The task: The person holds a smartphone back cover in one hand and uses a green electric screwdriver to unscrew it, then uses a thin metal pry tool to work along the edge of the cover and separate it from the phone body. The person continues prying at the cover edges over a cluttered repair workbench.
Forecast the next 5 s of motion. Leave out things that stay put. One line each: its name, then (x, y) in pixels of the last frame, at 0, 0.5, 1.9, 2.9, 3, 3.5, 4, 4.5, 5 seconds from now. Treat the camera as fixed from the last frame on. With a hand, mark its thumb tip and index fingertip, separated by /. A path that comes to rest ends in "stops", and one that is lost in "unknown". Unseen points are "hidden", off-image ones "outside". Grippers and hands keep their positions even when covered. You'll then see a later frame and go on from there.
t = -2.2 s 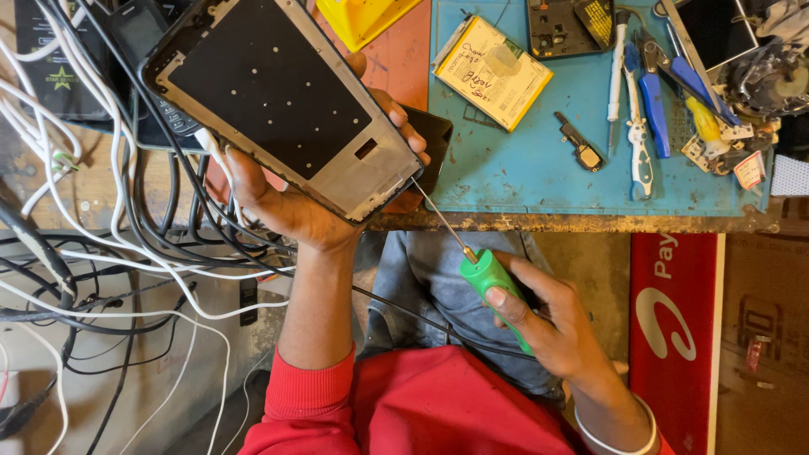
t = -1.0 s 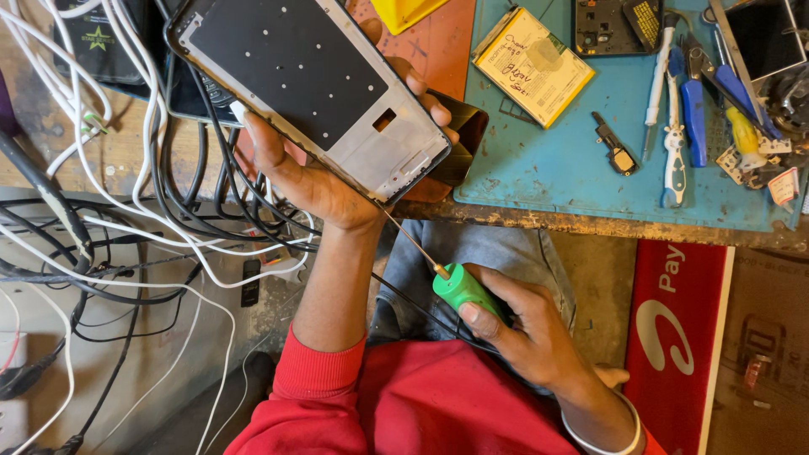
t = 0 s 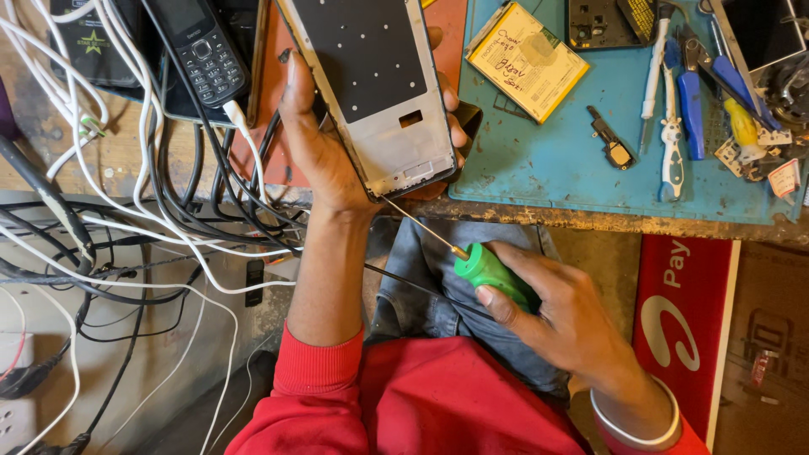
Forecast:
smartphone frame with black and silver panel: (374, 73) (380, 72) (336, 69) (361, 48) (367, 49) (366, 56) (358, 55) stops
green electric screwdriver: (496, 279) (502, 272) (468, 285) (482, 291) (480, 289) (476, 289) (470, 288) (467, 284) (466, 281)
left hand: (278, 65)/(418, 47) (289, 57)/(436, 43) (252, 87)/(378, 39) (276, 70)/(407, 19) (282, 71)/(415, 19) (284, 73)/(414, 30) (279, 75)/(406, 28) stops
right hand: (483, 296)/(492, 245) (488, 291)/(497, 234) (456, 297)/(461, 254) (471, 304)/(473, 259) (472, 303)/(474, 259) (467, 299)/(468, 259) (461, 298)/(463, 255) (460, 294)/(460, 252) (456, 291)/(458, 248)

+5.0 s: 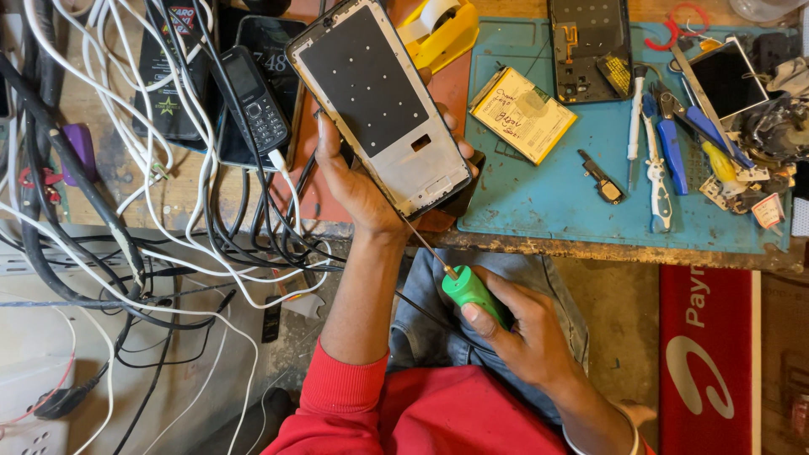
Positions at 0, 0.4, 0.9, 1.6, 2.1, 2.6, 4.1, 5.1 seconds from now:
smartphone frame with black and silver panel: (379, 106) (389, 109) (395, 109) (392, 111) (398, 112) (396, 113) (402, 114) (389, 115)
green electric screwdriver: (475, 300) (487, 298) (495, 294) (484, 288) (482, 281) (514, 261) (513, 215) (484, 277)
left hand: (315, 123)/(419, 87) (323, 120)/(432, 85) (334, 112)/(441, 86) (330, 113)/(439, 86) (336, 112)/(445, 86) (337, 118)/(441, 90) (341, 121)/(441, 89) (325, 125)/(429, 96)
right hand: (467, 308)/(468, 271) (476, 309)/(479, 271) (483, 306)/(491, 265) (475, 299)/(487, 255) (472, 292)/(478, 253) (470, 278)/(500, 242) (453, 220)/(496, 189) (443, 296)/(467, 263)

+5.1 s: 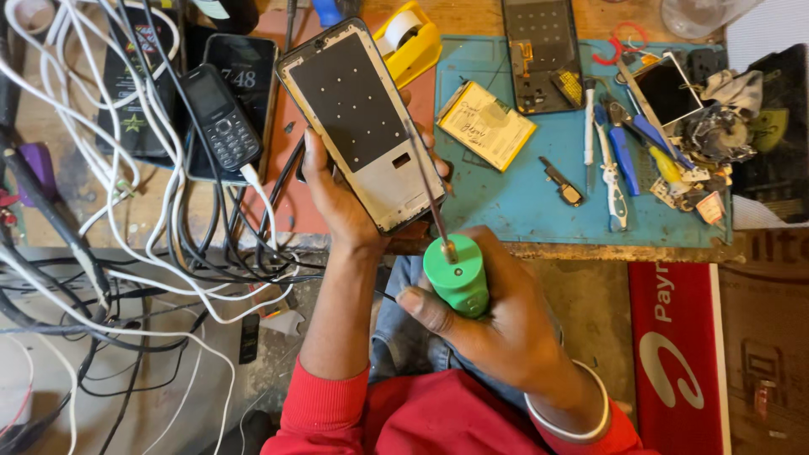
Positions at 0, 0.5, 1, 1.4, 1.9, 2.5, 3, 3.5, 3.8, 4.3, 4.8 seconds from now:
smartphone frame with black and silver panel: (362, 125) (345, 129) (352, 134) (354, 132) (359, 128) (335, 131) (329, 132) (331, 133) (330, 134) (328, 117) (369, 126)
green electric screwdriver: (458, 276) (462, 319) (459, 323) (467, 321) (469, 310) (451, 315) (442, 310) (437, 304) (437, 305) (455, 304) (471, 310)
left hand: (300, 136)/(399, 106) (281, 143)/(383, 102) (288, 144)/(398, 102) (297, 141)/(404, 105) (295, 134)/(401, 110) (272, 153)/(372, 106) (256, 158)/(361, 94) (263, 156)/(369, 102) (268, 153)/(374, 103) (267, 141)/(341, 77) (284, 121)/(394, 78)
right hand: (420, 296)/(442, 263) (460, 329)/(455, 286) (455, 331)/(454, 289) (461, 331)/(459, 288) (459, 322)/(458, 280) (444, 324)/(435, 288) (436, 318)/(431, 281) (431, 312)/(426, 278) (431, 310)/(427, 274) (449, 315)/(448, 271) (465, 323)/(458, 280)

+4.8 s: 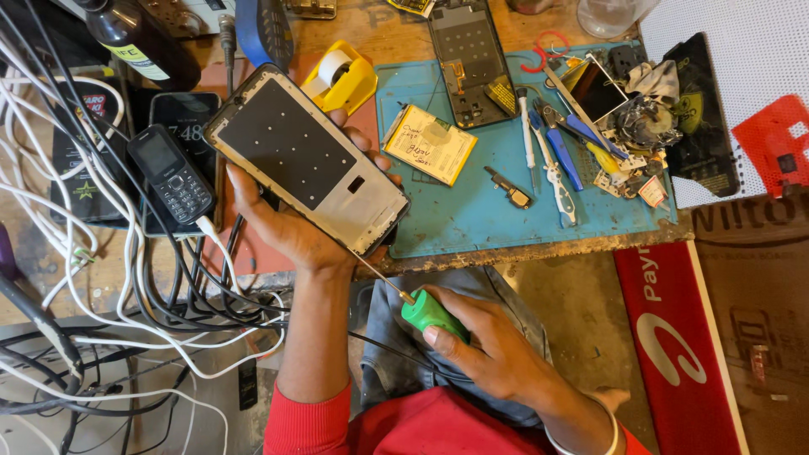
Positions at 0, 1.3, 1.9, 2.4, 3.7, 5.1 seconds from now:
smartphone frame with black and silver panel: (306, 161) (366, 171) (365, 169) (363, 168) (366, 171) (369, 173)
green electric screwdriver: (435, 321) (430, 305) (431, 305) (426, 303) (418, 301) (394, 296)
left hand: (222, 167)/(322, 113) (289, 175)/(409, 136) (289, 164)/(407, 138) (290, 166)/(406, 138) (294, 172)/(409, 141) (303, 189)/(398, 136)
right hand: (428, 334)/(421, 294) (428, 318)/(420, 273) (427, 316)/(419, 274) (422, 313)/(414, 271) (413, 313)/(409, 270) (389, 311)/(381, 268)

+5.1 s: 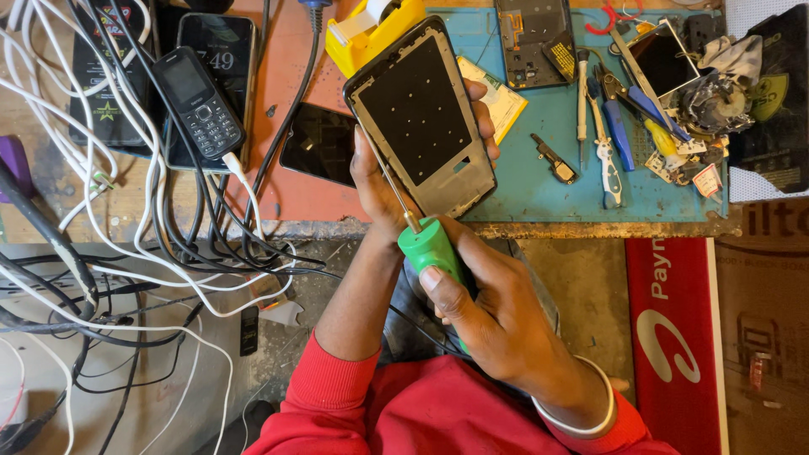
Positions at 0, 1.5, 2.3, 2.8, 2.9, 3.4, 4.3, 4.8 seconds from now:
smartphone frame with black and silver panel: (421, 123) (298, 246) (298, 245) (314, 250) (321, 251) (342, 247) (354, 246) (267, 270)
green electric screwdriver: (434, 259) (493, 267) (503, 270) (504, 268) (502, 267) (499, 263) (499, 261) (366, 207)
left hand: (350, 132)/(456, 86) (276, 150)/(378, 148) (316, 167)/(404, 172) (327, 180)/(409, 174) (329, 181)/(410, 172) (339, 174)/(418, 161) (345, 175)/(422, 151) (178, 216)/(247, 145)
right hand: (430, 273)/(420, 229) (490, 274)/(485, 220) (490, 295)/(499, 233) (487, 291)/(501, 233) (486, 288)/(500, 231) (487, 281)/(501, 227) (490, 277)/(503, 227) (357, 212)/(373, 155)

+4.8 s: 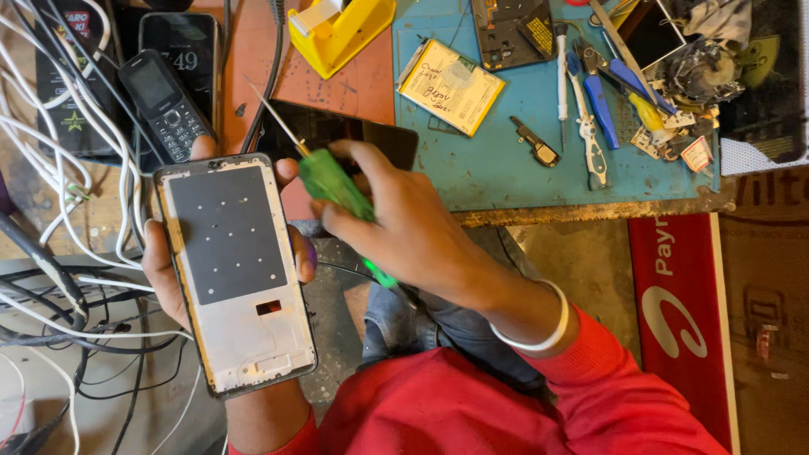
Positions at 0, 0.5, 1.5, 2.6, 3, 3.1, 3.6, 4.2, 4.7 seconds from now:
smartphone frame with black and silver panel: (235, 273) (266, 249) (226, 238) (242, 235) (247, 235) (245, 236) (245, 196) (257, 219) (469, 213)
green electric screwdriver: (341, 202) (266, 103) stops
black glossy phone screen: (348, 139) (348, 139) (335, 139) hidden hidden hidden outside stops
thin metal pry tool: (619, 45) (619, 45) (619, 45) (619, 45) (619, 45) (619, 45) (619, 45) (654, 2) (633, 212)
left hand: (136, 225)/(204, 147) (174, 217)/(214, 134) (138, 228)/(159, 167) (155, 232)/(167, 167) (157, 237)/(156, 170) (155, 238)/(149, 172) (157, 189)/(161, 126) (163, 216)/(164, 137) (368, 152)/(427, 131)
right hand: (326, 208)/(340, 148) (386, 124)/(402, 89) (369, 193)/(391, 106) unknown

